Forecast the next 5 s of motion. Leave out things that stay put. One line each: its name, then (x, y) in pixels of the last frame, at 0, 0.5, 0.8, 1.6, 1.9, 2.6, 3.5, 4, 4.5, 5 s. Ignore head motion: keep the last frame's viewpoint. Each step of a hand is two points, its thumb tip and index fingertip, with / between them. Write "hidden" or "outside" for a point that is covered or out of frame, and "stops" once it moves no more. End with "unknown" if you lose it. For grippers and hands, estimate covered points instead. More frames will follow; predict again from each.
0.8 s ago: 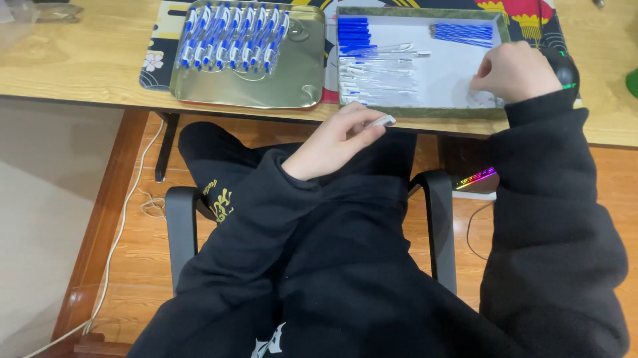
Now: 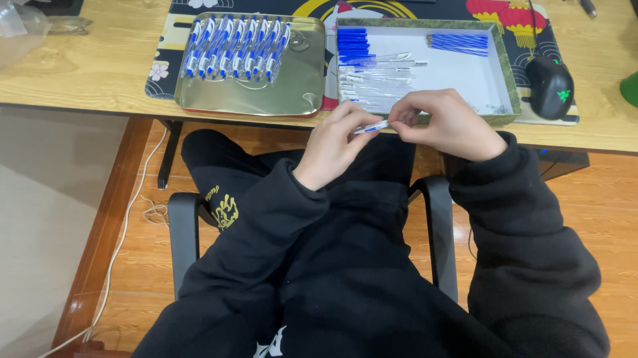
clear pen barrel with white and blue clip: (371, 127) (365, 137) (352, 153) (343, 156) (340, 156) (328, 151) (330, 156) (328, 155) (330, 157) (334, 159)
thin blue ink refill: hidden hidden hidden (443, 66) (446, 72) (390, 97) (368, 118) (356, 148) (351, 154) (349, 156)
left hand: (373, 132)/(379, 121) (374, 141)/(378, 131) (360, 154)/(363, 143) (352, 161)/(356, 150) (351, 158)/(354, 148) (339, 147)/(345, 139) (350, 150)/(352, 145) (347, 153)/(350, 146) (348, 155)/(351, 149) (347, 159)/(348, 153)
right hand: (390, 124)/(388, 118) (381, 135)/(381, 130) (428, 63)/(429, 70) (446, 69)/(445, 66) (447, 81)/(446, 66) (386, 102)/(378, 98) (372, 109)/(374, 89) (362, 146)/(351, 143) (363, 153)/(358, 155) (361, 154)/(359, 155)

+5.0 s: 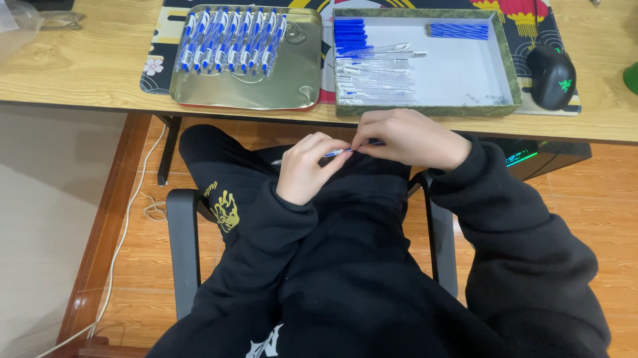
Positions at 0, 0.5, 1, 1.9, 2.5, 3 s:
clear pen barrel with white and blue clip: (333, 153) (329, 150) (320, 148) (325, 150) stops
left hand: (346, 152)/(347, 147) (342, 148)/(343, 143) (334, 145)/(336, 138) (339, 148)/(341, 140) stops
right hand: (361, 148)/(359, 148) (341, 146)/(337, 142) (493, 31)/(494, 30) (538, 68)/(555, 49) (537, 71)/(549, 51) (534, 71)/(544, 52)

